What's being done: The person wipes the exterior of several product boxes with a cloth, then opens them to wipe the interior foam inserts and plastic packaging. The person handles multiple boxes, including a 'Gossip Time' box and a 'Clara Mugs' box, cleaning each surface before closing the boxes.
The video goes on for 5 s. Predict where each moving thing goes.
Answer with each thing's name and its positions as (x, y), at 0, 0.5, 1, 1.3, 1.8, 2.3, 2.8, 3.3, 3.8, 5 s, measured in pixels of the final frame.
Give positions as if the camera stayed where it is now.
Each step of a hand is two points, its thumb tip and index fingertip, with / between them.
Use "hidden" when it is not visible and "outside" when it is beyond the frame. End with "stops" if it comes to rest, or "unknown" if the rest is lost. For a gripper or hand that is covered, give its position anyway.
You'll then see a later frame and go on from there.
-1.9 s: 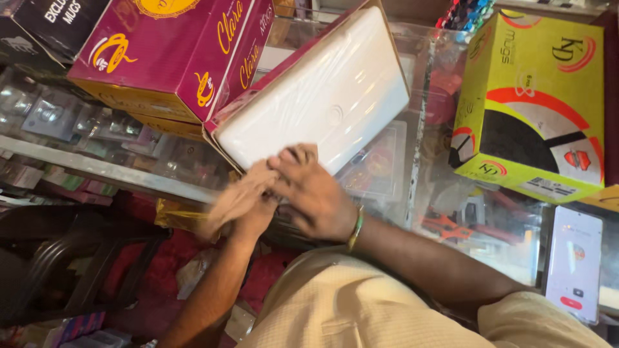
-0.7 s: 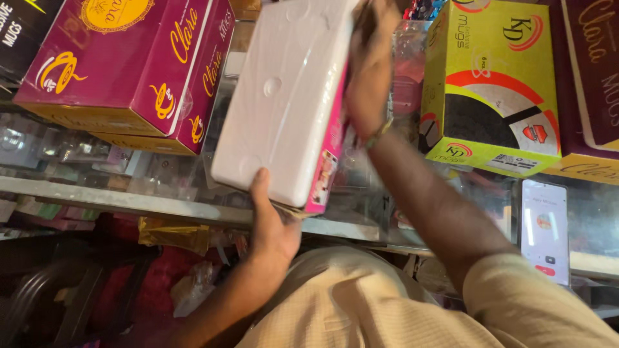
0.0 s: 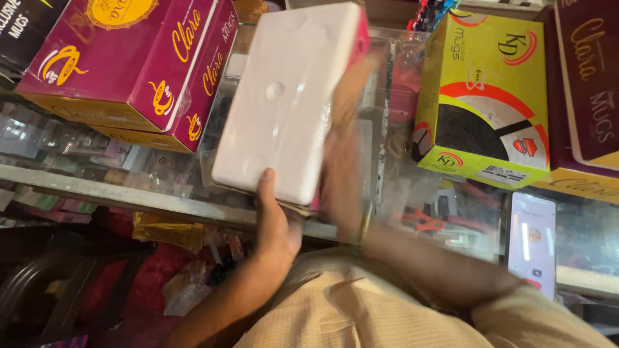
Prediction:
pink cardboard mug box lid: (356, 53) (348, 64) (347, 65) (304, 213) (302, 216) (298, 90) (314, 139) (310, 139) (305, 139) (305, 153)
white foam tray of mugs in plastic wrap: (285, 102) (281, 105) (279, 96) (295, 123) (301, 133) (336, 116) hidden hidden hidden hidden
tan wiping cloth: (350, 97) (341, 119) (332, 140) (354, 14) (305, 50) (391, 116) (285, 131) (268, 138) (380, 72) (370, 66)
left hand: (263, 173)/(277, 163) (266, 173)/(283, 167) (269, 167)/(291, 162) (283, 180)/(280, 175) (286, 183)/(268, 172) (271, 184)/(216, 139) (262, 246)/(274, 201) (287, 225)/(271, 192) (241, 162)/(220, 145) (285, 199)/(217, 146)
right hand: (336, 138)/(348, 108) (330, 161)/(344, 127) (320, 164)/(329, 125) (338, 59)/(340, 34) (317, 79)/(301, 65) (412, 113)/(407, 109) (303, 158)/(292, 138) (307, 142)/(296, 121) (374, 79)/(389, 77) (389, 75)/(388, 61)

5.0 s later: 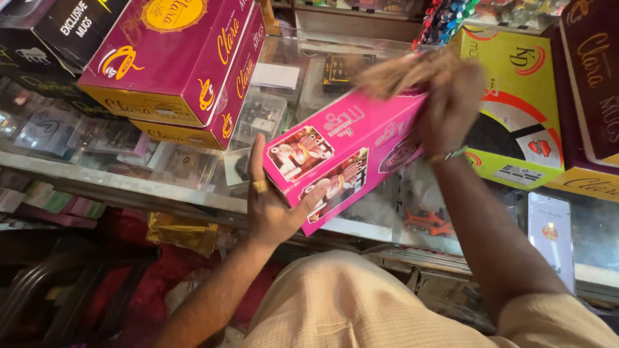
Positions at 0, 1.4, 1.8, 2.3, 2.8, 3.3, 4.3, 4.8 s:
pink cardboard mug box lid: (343, 150) (333, 115) (341, 107) (391, 137) (356, 127) (333, 139) (329, 138) (367, 154)
tan wiping cloth: (401, 75) (306, 209) (338, 174) (382, 141) (431, 103) (419, 124) (429, 179) (324, 171)
left hand: (323, 191)/(261, 142) (279, 152)/(280, 128) (303, 160)/(330, 157) (344, 185)/(364, 175) (304, 205)/(338, 195) (285, 199)/(314, 184) (276, 196)/(300, 181) (319, 200)/(321, 174)
right hand: (418, 83)/(418, 71) (342, 210)/(323, 195) (337, 203)/(325, 190) (400, 156)/(403, 139) (394, 158)/(396, 141) (393, 141)/(396, 123) (432, 169)/(407, 155) (365, 181)/(355, 166)

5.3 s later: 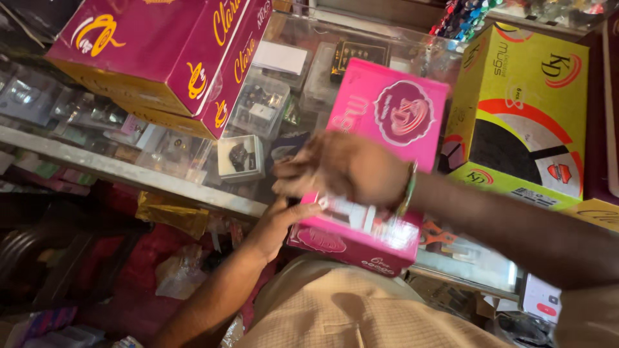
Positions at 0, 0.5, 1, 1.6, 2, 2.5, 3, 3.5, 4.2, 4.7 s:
pink cardboard mug box lid: (372, 159) (386, 155) (384, 156) (488, 123) (545, 110) (538, 111) stops
white foam tray of mugs in plastic wrap: hidden hidden hidden (365, 138) (365, 138) (334, 140) (322, 148) (307, 148) (323, 149) (326, 149)
tan wiping cloth: (300, 174) (296, 194) (437, 229) (429, 238) (414, 255) (408, 98) (313, 86) (353, 71) (313, 90) (324, 59)
left hand: (316, 207)/(311, 171) (313, 193)/(308, 164) (317, 186)/(307, 167) (466, 211)/(443, 137) (534, 236)/(568, 212) (324, 203)/(306, 166) (313, 219)/(274, 177) (311, 221)/(277, 177) (313, 222)/(277, 183) (313, 222)/(283, 183)
right hand: (322, 165)/(312, 144) (303, 197)/(304, 190) (416, 206)/(413, 196) (451, 187)/(424, 178) (427, 205)/(403, 207) (409, 104)/(404, 96) (336, 130)/(316, 98) (362, 92)/(363, 69) (323, 111)/(326, 83) (338, 84)/(336, 65)

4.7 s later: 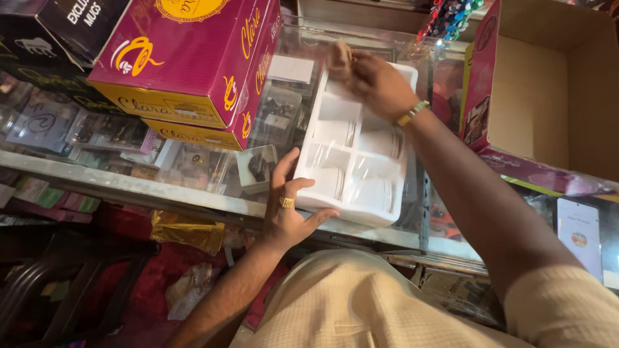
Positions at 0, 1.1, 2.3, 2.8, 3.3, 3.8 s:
white foam tray of mugs in plastic wrap: (358, 138) (361, 144) (358, 144) (355, 144) (356, 140) (361, 151)
tan wiping cloth: (337, 62) (347, 120) (358, 82) (375, 106) (406, 60) (424, 117)
left hand: (338, 215)/(309, 178) (330, 227)/(319, 198) (342, 234)/(335, 204) (348, 247)/(332, 203) (362, 250)/(349, 208) (350, 243)/(350, 218)
right hand: (350, 84)/(348, 67) (383, 137)/(370, 118) (362, 121)/(353, 104) (381, 137)/(382, 127) (394, 116)/(403, 95) (451, 112)/(442, 97)

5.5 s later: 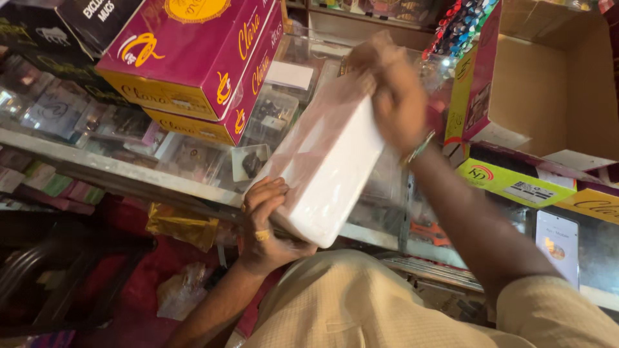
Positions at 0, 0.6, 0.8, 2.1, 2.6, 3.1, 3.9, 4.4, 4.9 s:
white foam tray of mugs in plastic wrap: (324, 159) (321, 140) (326, 127) (316, 123) (362, 149) (368, 165) stops
tan wiping cloth: (372, 58) (419, 50) (288, 132) (375, 142) (401, 224) (367, 104) (310, 188) (299, 181) (326, 191)
left hand: (325, 240)/(279, 196) (293, 226)/(257, 171) (281, 197)/(244, 152) (301, 178)/(272, 152) (336, 225)/(322, 181) (337, 245)/(304, 178) (321, 232)/(297, 181) (289, 187)/(282, 157) (300, 202)/(267, 175)
right hand: (374, 89)/(366, 75) (440, 58)/(437, 43) (323, 169)/(317, 146) (373, 117)/(365, 131) (432, 215)/(417, 190) (368, 124)/(376, 91) (360, 211)/(346, 191) (357, 184)/(342, 169) (378, 182)/(364, 174)

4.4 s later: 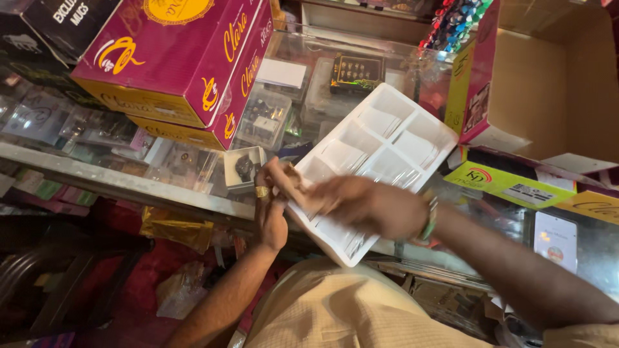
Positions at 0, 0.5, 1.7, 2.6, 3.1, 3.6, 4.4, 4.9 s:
white foam tray of mugs in plastic wrap: (368, 172) (367, 169) (346, 135) (319, 129) (320, 130) (323, 132) (380, 151) (390, 149)
tan wiping cloth: (292, 186) (321, 195) (228, 178) (293, 153) (298, 111) (305, 97) (391, 105) (432, 128)
left hand: (282, 192)/(275, 161) (294, 207)/(261, 179) (295, 202)/(232, 164) (267, 162)/(228, 120) (254, 152)/(220, 130) (263, 158)/(244, 145) (342, 209)/(315, 193) (341, 199)/(322, 172)
right hand: (352, 189)/(337, 173) (375, 186)/(360, 177) (297, 214)/(301, 193) (329, 163)/(320, 149) (307, 174)/(306, 143) (311, 152)/(306, 125) (403, 132)/(400, 119) (456, 160)/(459, 129)

